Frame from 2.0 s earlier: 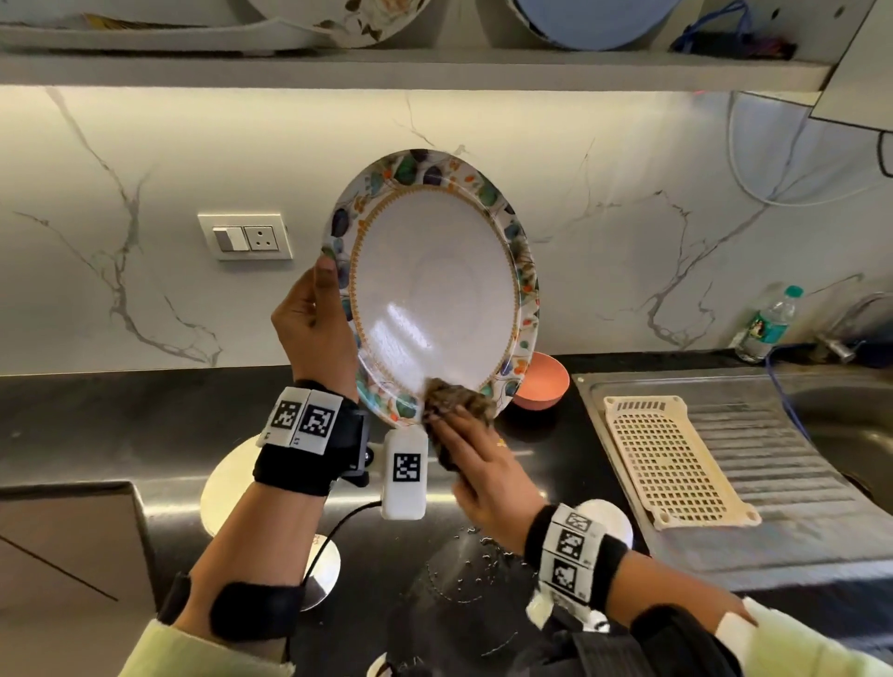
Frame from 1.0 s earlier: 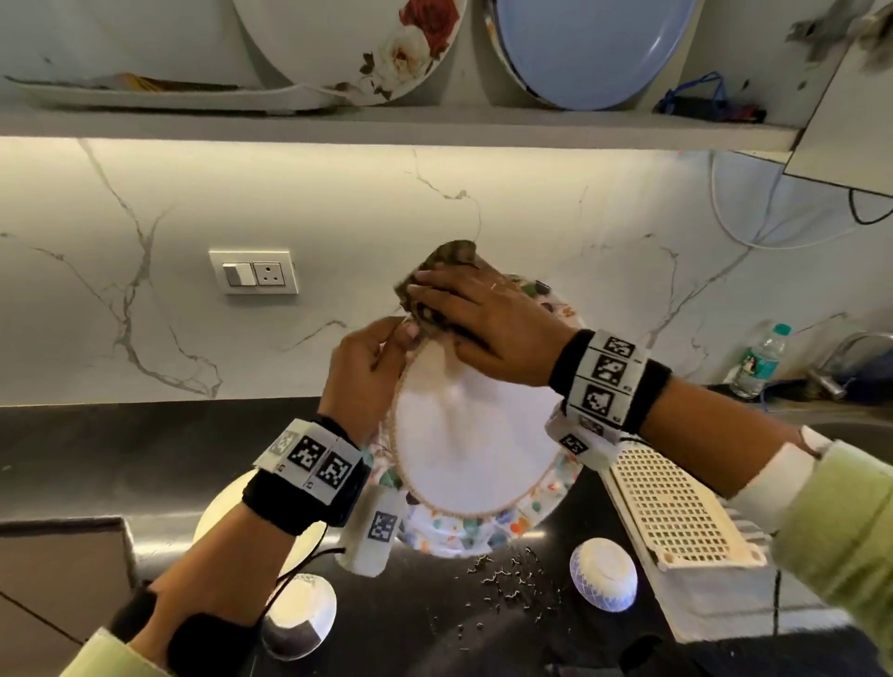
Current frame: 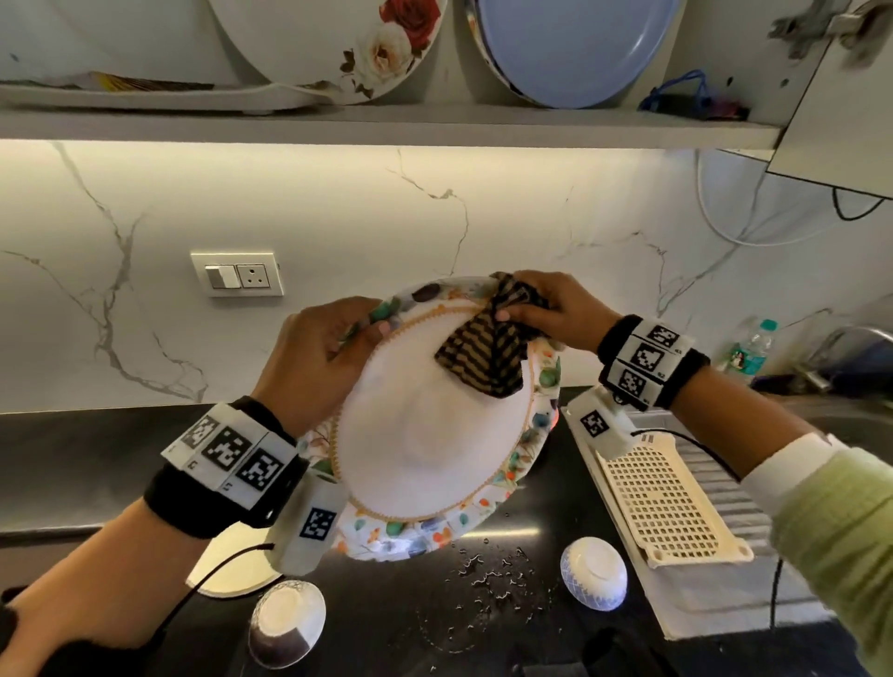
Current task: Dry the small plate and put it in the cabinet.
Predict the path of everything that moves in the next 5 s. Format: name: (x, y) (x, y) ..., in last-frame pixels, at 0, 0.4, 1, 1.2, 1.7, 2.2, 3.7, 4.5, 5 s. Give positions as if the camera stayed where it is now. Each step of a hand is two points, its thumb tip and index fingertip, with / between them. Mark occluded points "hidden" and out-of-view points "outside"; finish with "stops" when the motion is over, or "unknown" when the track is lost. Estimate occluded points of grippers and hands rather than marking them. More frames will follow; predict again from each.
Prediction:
large white plate with colourful leaf-patterned rim: (433, 416) (425, 356) (454, 427) (462, 446) (467, 378) (470, 293) (452, 386) (483, 422) (491, 434)
brown and black checked cloth: (488, 343) (526, 380) (512, 378) (489, 394) (568, 362) (513, 405) (601, 345) (484, 328) (511, 290)
left hand: (395, 319)/(401, 316) (318, 296)/(320, 273) (403, 359)/(361, 294) (455, 387)/(432, 391) (351, 332)/(360, 370) (372, 306)/(385, 304) (446, 378)/(434, 382) (467, 381)/(461, 380) (471, 401)/(470, 394)
right hand: (492, 313)/(495, 304) (538, 366)/(527, 371) (527, 350)/(515, 332) (488, 363)/(477, 353) (583, 341)/(584, 329) (530, 400)/(519, 399) (610, 333)/(609, 338) (484, 341)/(459, 290) (541, 247)/(531, 238)

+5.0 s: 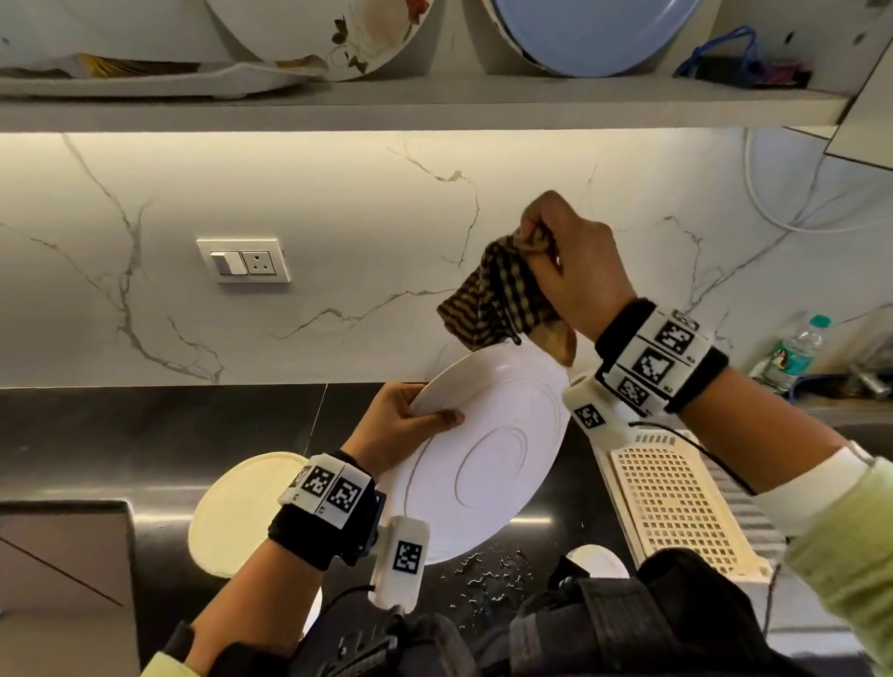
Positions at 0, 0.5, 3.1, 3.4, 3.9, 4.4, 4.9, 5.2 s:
large white plate with colourful leaf-patterned rim: (477, 449) (477, 479) (503, 286) (465, 338) (431, 432) (469, 439) (448, 428) (446, 407)
brown and black checked cloth: (502, 296) (462, 400) hidden hidden (584, 316) (410, 393) (525, 347) (398, 430)
left hand: (458, 414)/(459, 405) (466, 420)/(458, 421) (462, 300)/(451, 315) (423, 347)/(425, 358) (368, 406)/(374, 423) (356, 384)/(394, 396) (358, 369)/(382, 404) (354, 356)/(379, 392)
right hand: (537, 248)/(526, 238) (458, 404)/(451, 352) unknown

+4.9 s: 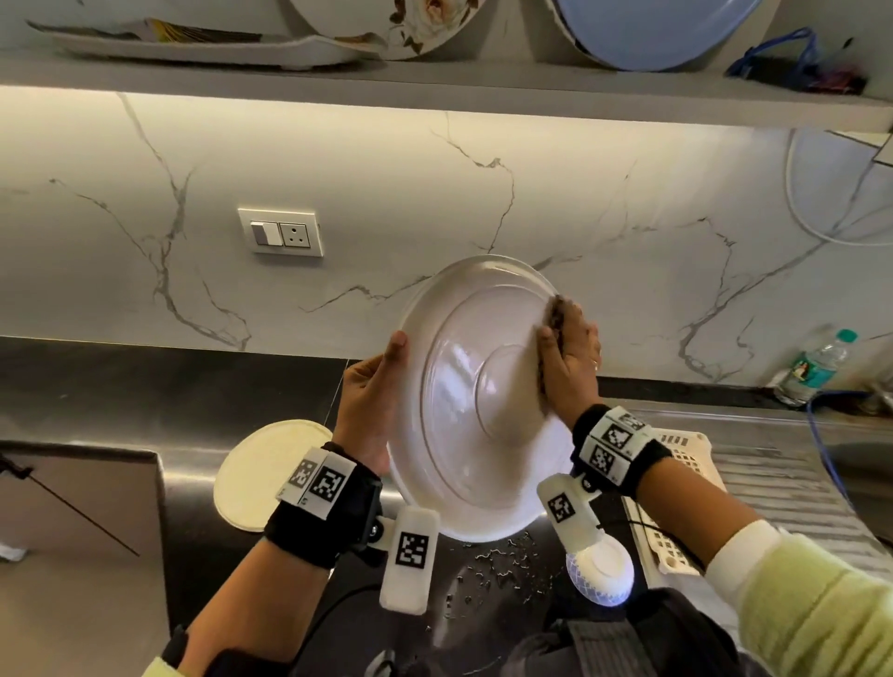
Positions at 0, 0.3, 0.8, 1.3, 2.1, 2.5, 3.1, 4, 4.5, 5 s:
large white plate with colourful leaf-patterned rim: (481, 398) (480, 379) (495, 385) (474, 391) (484, 400) (474, 395) (514, 395) (490, 405) (488, 434) (490, 400)
brown and black checked cloth: (554, 332) (431, 398) (548, 295) (442, 419) (438, 341) (504, 453) (570, 470) (609, 490) (534, 395) (437, 425)
left hand: (402, 335)/(419, 371) (397, 324)/(418, 360) (421, 320)/(437, 360) (389, 335)/(405, 370) (410, 347)/(436, 376) (456, 342)/(432, 407) (525, 459)/(500, 459) (397, 390)/(401, 381) (411, 378)/(428, 372) (411, 345)/(428, 347)
right hand: (540, 326)/(557, 297) (425, 468)/(413, 412) (529, 312)/(542, 276) (444, 487)/(428, 435) (439, 395)/(428, 348) (506, 396)/(506, 400) (568, 377)/(521, 408) (567, 447)/(564, 454) (519, 377)/(531, 363) (444, 490)/(416, 443)

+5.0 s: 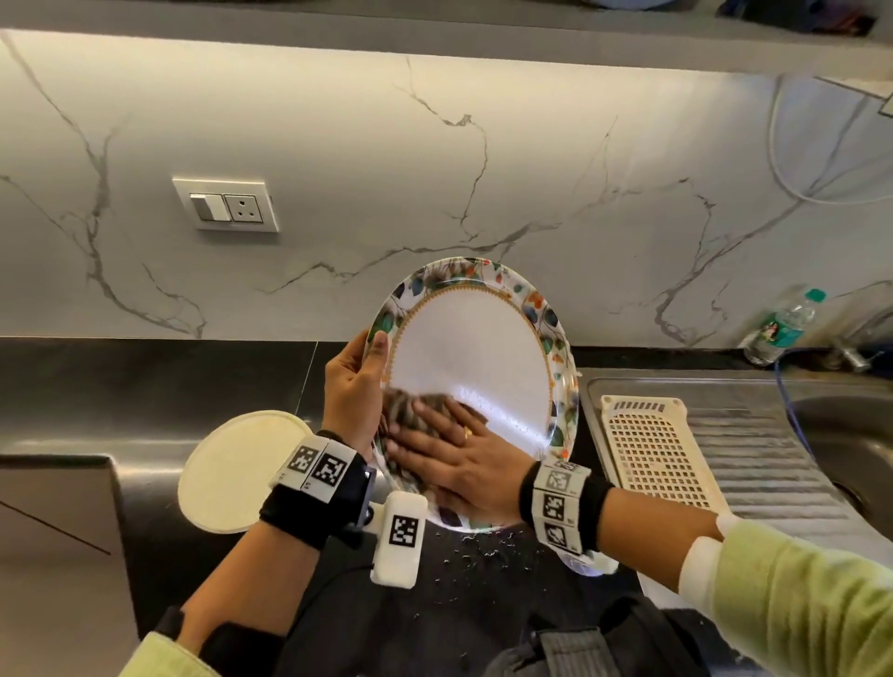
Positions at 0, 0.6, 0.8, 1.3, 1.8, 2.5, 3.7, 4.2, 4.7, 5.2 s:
large white plate with colourful leaf-patterned rim: (472, 391) (492, 391) (457, 359) (415, 375) (407, 296) (398, 170) outside outside outside outside
brown and black checked cloth: (416, 419) (558, 383) (469, 450) (546, 449) (568, 433) (603, 297) (705, 2) outside outside outside
left hand: (381, 335)/(401, 335) (419, 336)/(429, 332) (386, 327)/(394, 321) (310, 341)/(326, 340) (230, 266)/(252, 259) (150, 189)/(159, 194) outside outside outside outside
right hand: (427, 487)/(394, 442) (534, 406)/(553, 368) (465, 509)/(459, 455) (558, 461)/(532, 436) (530, 378)/(505, 373) (583, 232)/(556, 265) outside outside outside outside

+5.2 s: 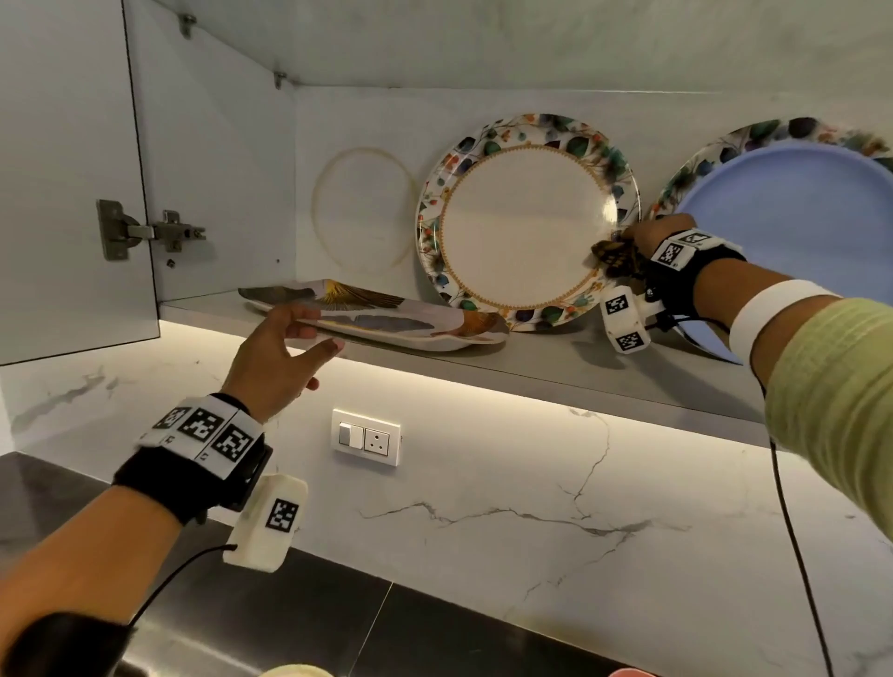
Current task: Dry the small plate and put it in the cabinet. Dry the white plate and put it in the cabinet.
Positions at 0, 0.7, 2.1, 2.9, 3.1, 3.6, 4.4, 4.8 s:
large white plate with colourful leaf-patterned rim: (526, 223) (513, 357) stops
brown and black checked cloth: (618, 255) (686, 281) outside outside outside outside outside outside
small cream speckled plate: (296, 671) (296, 671) outside outside outside outside (528, 650) outside
left hand: (338, 337)/(320, 316) (341, 365)/(308, 330) outside (252, 675)/(246, 672) (359, 657)/(355, 650) outside/(494, 664) (457, 607)/(445, 624) outside/(526, 653)
right hand: (613, 240)/(632, 229) (667, 211)/(665, 221) outside outside outside/(573, 654) outside/(510, 632) (658, 665)/(639, 671) outside

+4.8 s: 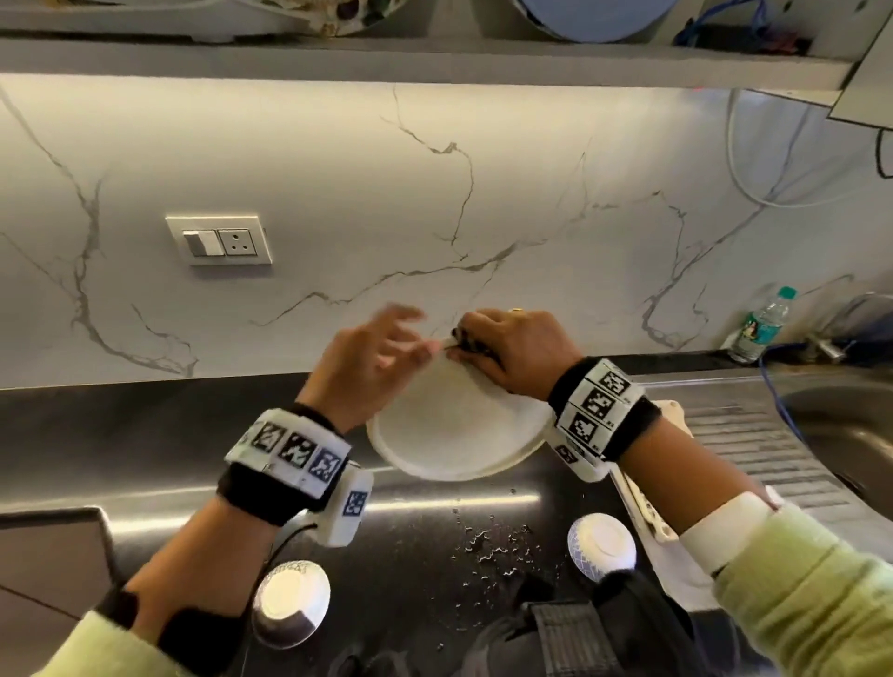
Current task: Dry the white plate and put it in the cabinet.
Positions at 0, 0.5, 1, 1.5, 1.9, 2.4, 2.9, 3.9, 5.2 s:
brown and black checked cloth: (470, 342) (548, 333) (490, 405) (595, 348) (486, 310) (406, 329) (469, 336) (446, 443) (483, 430)
small cream speckled plate: (458, 412) (464, 357) (440, 311) (430, 337) (466, 375) (460, 367) (460, 392) (428, 371) (434, 347)
left hand: (432, 349)/(419, 326) (402, 295)/(388, 338) (358, 310)/(372, 340) (346, 310)/(357, 330) (399, 319)/(403, 347) (377, 291)/(395, 318) (385, 316)/(388, 352) (358, 310)/(352, 351) (342, 329)/(356, 338)
right hand: (458, 339)/(467, 330) (532, 270)/(533, 272) (503, 341)/(503, 360) (578, 315)/(588, 292) (494, 311)/(491, 270) (434, 373)/(398, 354) (495, 369)/(456, 347) (484, 457)/(446, 442) (483, 455)/(482, 413)

